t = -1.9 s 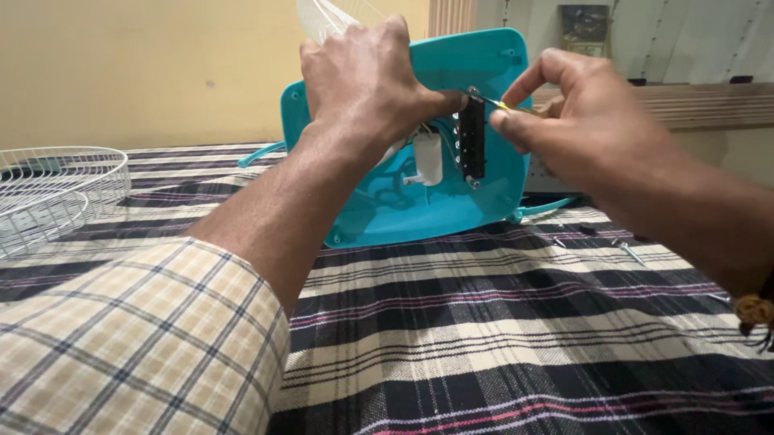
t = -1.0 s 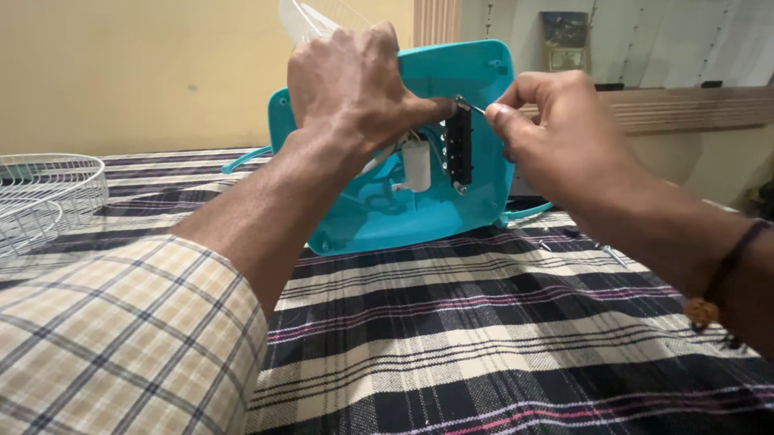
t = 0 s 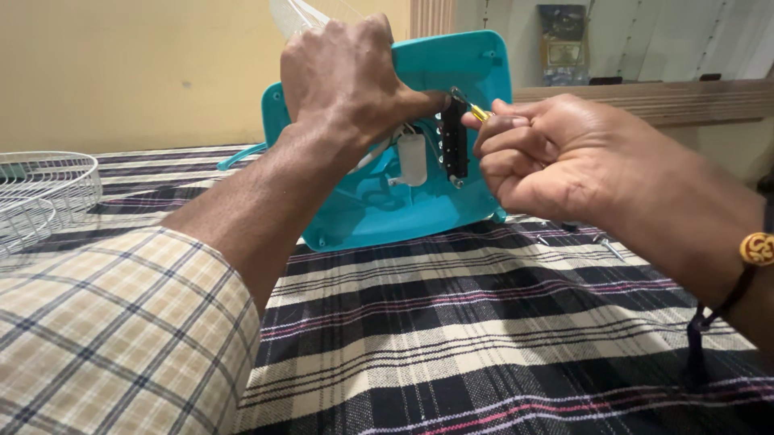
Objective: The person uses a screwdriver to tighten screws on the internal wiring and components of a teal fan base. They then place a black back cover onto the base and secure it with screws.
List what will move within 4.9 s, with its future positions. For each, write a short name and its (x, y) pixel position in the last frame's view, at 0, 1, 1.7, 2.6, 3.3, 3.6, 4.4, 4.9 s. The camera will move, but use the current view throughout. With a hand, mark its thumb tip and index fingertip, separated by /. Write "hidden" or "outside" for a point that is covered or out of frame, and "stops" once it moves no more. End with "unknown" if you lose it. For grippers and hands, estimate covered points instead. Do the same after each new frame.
yellow-handled screwdriver: (480, 114) (510, 178) (496, 203) (499, 199) (483, 205) (481, 199) (507, 188) (506, 198)
left hand: (454, 103)/(379, 76) (447, 133)/(369, 36) (449, 188)/(395, 56) (422, 191)/(390, 100) (436, 121)/(405, 36) (433, 120)/(401, 40) (435, 114)/(401, 24) (431, 116)/(394, 39)
right hand: (503, 105)/(498, 113) (514, 182)/(514, 187) (496, 221)/(500, 210) (498, 207)/(503, 205) (486, 204)/(491, 213) (499, 203)/(508, 202) (513, 197)/(516, 191) (497, 201)/(502, 201)

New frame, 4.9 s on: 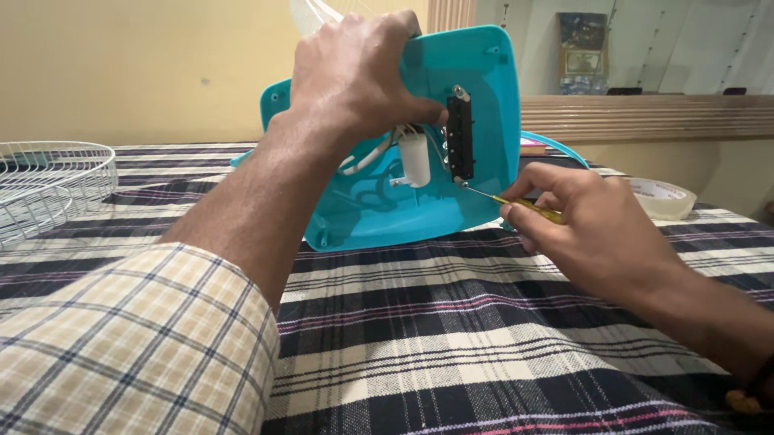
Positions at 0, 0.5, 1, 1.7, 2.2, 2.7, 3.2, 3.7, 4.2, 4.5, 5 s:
yellow-handled screwdriver: (510, 203) (495, 204) (518, 190) (504, 200) (493, 202) (505, 208) (503, 195) (505, 200) (505, 202) (494, 210) (537, 209)
right hand: (502, 205)/(506, 205) (518, 197)/(516, 210) (526, 187)/(531, 206) (510, 209)/(514, 213) (495, 199)/(502, 215) (531, 194)/(522, 207) (497, 201)/(509, 198) (504, 209)/(510, 208) (498, 211)/(508, 205) (512, 200)/(501, 217) (518, 188)/(520, 213)

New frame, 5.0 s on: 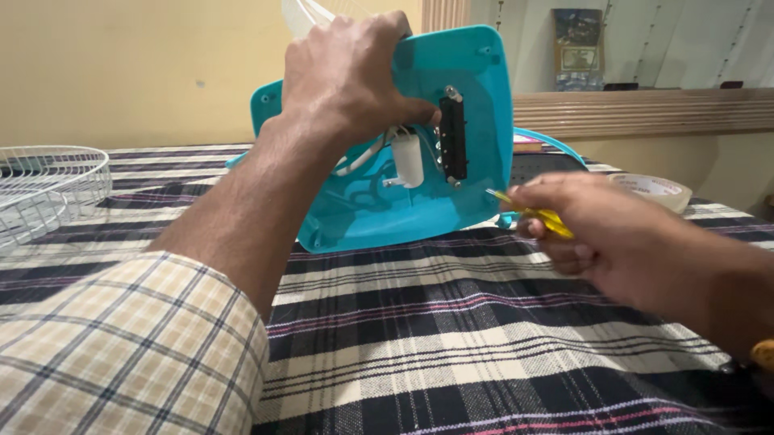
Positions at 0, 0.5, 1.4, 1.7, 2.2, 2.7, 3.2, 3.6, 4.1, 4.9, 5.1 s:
yellow-handled screwdriver: (532, 210) (498, 201) (502, 203) (486, 205) (480, 205) (505, 194) (501, 202) (493, 204) (485, 212) (502, 202) (500, 200)
right hand: (512, 189)/(514, 214) (500, 211)/(505, 209) (490, 211)/(499, 206) (488, 208)/(491, 211) (499, 204)/(484, 209) (500, 202)/(509, 199) (491, 207)/(497, 208) (491, 218)/(498, 207) (505, 205)/(490, 210) (489, 210)/(497, 198) (493, 206)/(499, 207)

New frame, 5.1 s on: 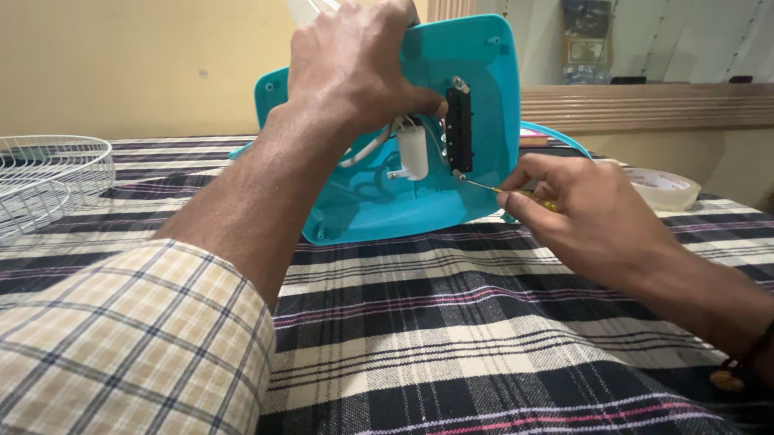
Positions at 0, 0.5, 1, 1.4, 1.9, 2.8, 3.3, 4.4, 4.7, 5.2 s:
yellow-handled screwdriver: (508, 192) (483, 201) (504, 202) (498, 192) (492, 196) (521, 195) (494, 193) (514, 204) (511, 180) (507, 196)
right hand: (501, 198)/(507, 200) (494, 201)/(480, 218) (527, 191)/(499, 209) (498, 195)/(504, 206) (498, 198)/(501, 202) (526, 180)/(501, 207) (501, 200)/(506, 207) (529, 190)/(495, 213) (500, 188)/(502, 179) (485, 202)/(489, 191)

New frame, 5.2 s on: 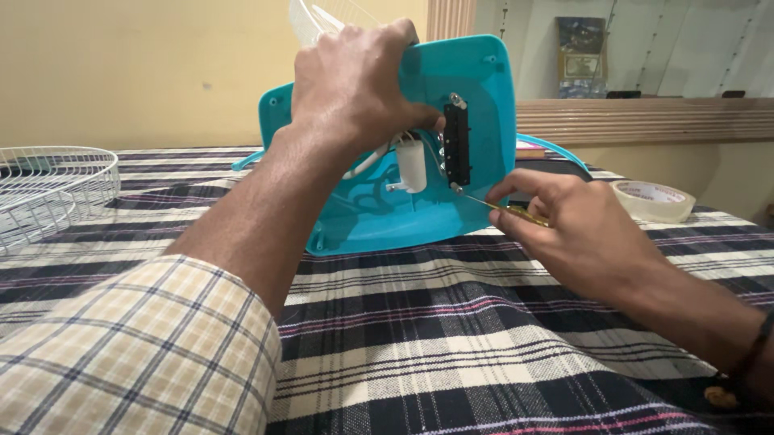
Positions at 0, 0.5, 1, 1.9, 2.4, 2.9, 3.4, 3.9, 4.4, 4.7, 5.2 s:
yellow-handled screwdriver: (505, 210) (493, 212) (479, 218) (509, 213) (507, 215) (508, 212) (493, 216) (478, 214) (489, 218) (491, 215) (482, 219)
right hand: (484, 217)/(488, 205) (484, 213)/(488, 212) (505, 218)/(497, 219) (497, 227)/(492, 202) (491, 223)/(486, 204) (492, 217)/(486, 202) (495, 220)/(482, 202) (496, 216)/(472, 213) (499, 213)/(495, 225) (485, 218)/(487, 216) (483, 218)/(467, 225)

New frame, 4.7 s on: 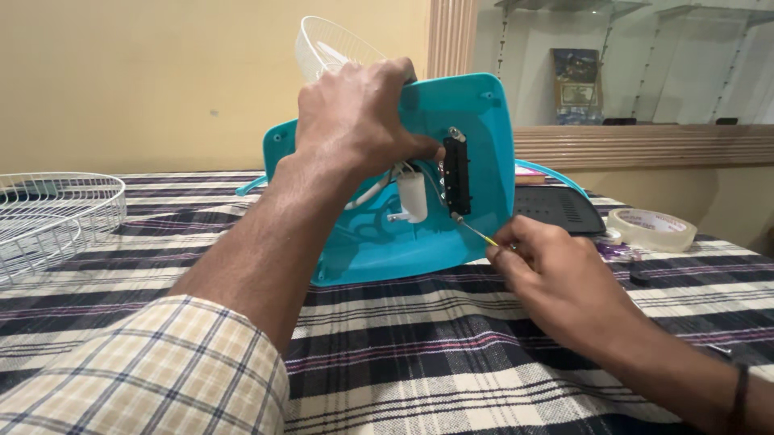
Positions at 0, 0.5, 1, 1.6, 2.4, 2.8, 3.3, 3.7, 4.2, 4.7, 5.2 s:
left hand: (440, 158)/(402, 86) (443, 163)/(404, 89) (439, 162)/(401, 95) (438, 161)/(400, 87) (439, 160)/(398, 91) (436, 165)/(398, 94) (431, 150)/(395, 99) (426, 133)/(394, 96) (428, 127)/(396, 91) (428, 118)/(389, 88) (429, 124)/(392, 99)
right hand: (487, 247)/(490, 245) (485, 247)/(469, 254) (516, 247)/(477, 255) (501, 248)/(504, 249) (489, 243)/(483, 236) (489, 237)/(476, 246) (489, 241)/(474, 264) (508, 246)/(479, 254) (480, 249)/(481, 241) (484, 233)/(472, 256) (499, 243)/(477, 262)

